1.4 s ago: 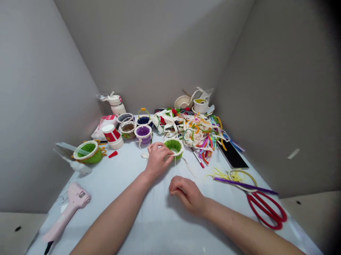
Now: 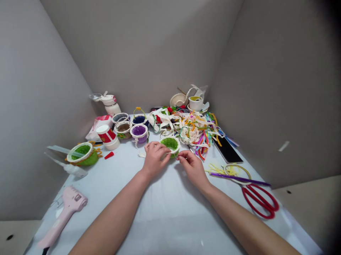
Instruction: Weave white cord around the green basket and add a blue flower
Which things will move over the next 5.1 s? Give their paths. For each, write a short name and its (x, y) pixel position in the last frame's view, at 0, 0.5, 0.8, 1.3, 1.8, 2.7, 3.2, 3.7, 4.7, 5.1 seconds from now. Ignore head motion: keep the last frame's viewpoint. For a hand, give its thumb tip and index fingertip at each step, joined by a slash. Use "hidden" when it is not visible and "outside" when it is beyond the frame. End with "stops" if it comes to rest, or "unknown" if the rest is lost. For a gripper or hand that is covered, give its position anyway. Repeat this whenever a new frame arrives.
thin white cord: (176, 155) (174, 153) (173, 152) (173, 152) (173, 154) (176, 160) (176, 161) (176, 152) (172, 144) (173, 144)
right hand: (180, 156)/(178, 157) (177, 154)/(176, 157) (176, 153)/(175, 155) (176, 153)/(175, 155) (176, 155)/(175, 156) (177, 157)/(182, 152) (177, 156)/(183, 152) (178, 147)/(177, 148) (170, 134)/(171, 137) (166, 123)/(171, 127)

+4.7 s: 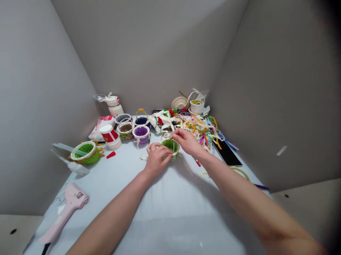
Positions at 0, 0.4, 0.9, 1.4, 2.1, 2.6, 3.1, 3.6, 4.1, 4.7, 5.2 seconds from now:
thin white cord: (174, 145) (175, 145) (176, 144) (175, 146) (171, 151) (171, 151) (170, 150) (170, 150) (168, 149) (170, 150) (171, 150)
left hand: (172, 154)/(173, 154) (172, 155)/(173, 155) (172, 155)/(172, 155) (169, 153)/(170, 152) (167, 154)/(165, 148) (164, 151)/(163, 151) (164, 150)/(166, 151) (164, 148)/(167, 148) (164, 148)/(167, 147) (169, 151)/(169, 151) (170, 151)/(171, 151)
right hand: (172, 135)/(173, 138) (168, 125)/(173, 128) (172, 117)/(177, 121) (176, 144)/(173, 141) (176, 152)/(174, 152) (178, 149)/(176, 150) (178, 150)/(176, 150) (178, 150)/(176, 149) (170, 151)/(171, 152) (172, 151)/(172, 151) (174, 151)/(174, 150)

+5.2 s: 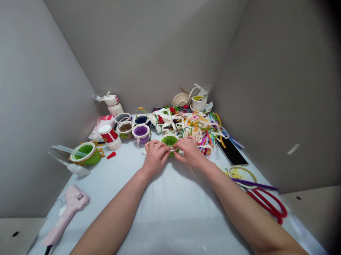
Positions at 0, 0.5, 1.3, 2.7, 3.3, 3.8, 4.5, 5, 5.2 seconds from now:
thin white cord: (172, 150) (173, 150) (177, 151) (175, 153) (173, 149) (173, 149) (171, 163) (174, 163) (174, 163)
left hand: (170, 151)/(171, 150) (171, 151)/(171, 151) (172, 158)/(174, 158) stops
right hand: (174, 151)/(174, 150) (176, 151)/(175, 150) (179, 149)/(179, 153) (179, 151)/(175, 155) (175, 158)/(170, 159) (171, 164)/(167, 165) (166, 200)/(165, 203) (169, 207)/(168, 210) (169, 203)/(168, 206)

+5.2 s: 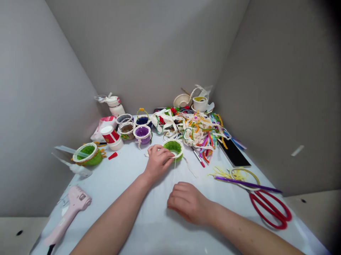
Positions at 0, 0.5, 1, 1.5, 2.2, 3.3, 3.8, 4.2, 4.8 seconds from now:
thin white cord: (175, 164) (182, 160) (179, 156) (179, 158) (180, 156) (179, 156) (180, 157) (180, 158) (182, 162)
left hand: (173, 157)/(173, 157) (171, 158)/(173, 157) (174, 155)/(174, 153) (176, 158)/(176, 157) (178, 156)/(177, 156) (175, 156)/(176, 155) (177, 157)/(176, 157) (178, 157)/(177, 158) (180, 159)/(181, 161)
right hand: (170, 205)/(169, 208) (183, 172)/(180, 172) (184, 156)/(181, 157) (186, 158)/(182, 158) (185, 156)/(182, 157) (184, 157)/(182, 158) (184, 159)/(182, 160) (184, 160)/(182, 163) (182, 156)/(189, 156)

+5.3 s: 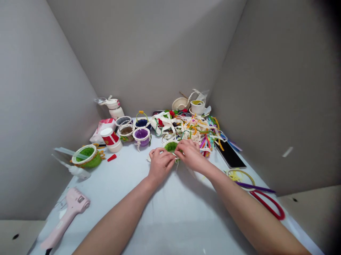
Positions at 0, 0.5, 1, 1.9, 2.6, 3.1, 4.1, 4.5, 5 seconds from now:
thin white cord: (177, 161) (176, 149) (183, 146) (171, 156) stops
left hand: (175, 158)/(176, 160) (173, 157)/(174, 158) (174, 159)/(175, 160) (167, 156)/(168, 161) (167, 156)/(167, 156) (168, 156)/(169, 157) (170, 157)/(170, 153) (167, 156)/(173, 158) (173, 159)/(173, 158)
right hand: (175, 151)/(176, 155) (177, 134)/(178, 139) (188, 126)/(190, 131) (177, 154)/(177, 151) (179, 157)/(178, 158) stops

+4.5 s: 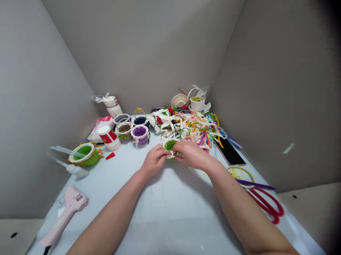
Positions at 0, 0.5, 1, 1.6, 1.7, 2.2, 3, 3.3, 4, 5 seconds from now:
thin white cord: (172, 156) (173, 155) (174, 154) (178, 152) (179, 148) (177, 151) (177, 151) stops
left hand: (165, 154)/(172, 156) (171, 157)/(171, 156) stops
right hand: (177, 155)/(176, 157) (178, 155)/(177, 156) (178, 154)/(177, 155) (181, 151)/(176, 149) (183, 145)/(176, 145) (181, 147)/(180, 151) (181, 146)/(181, 153) (182, 147)/(182, 154) (181, 147)/(181, 154) (177, 150)/(179, 156)

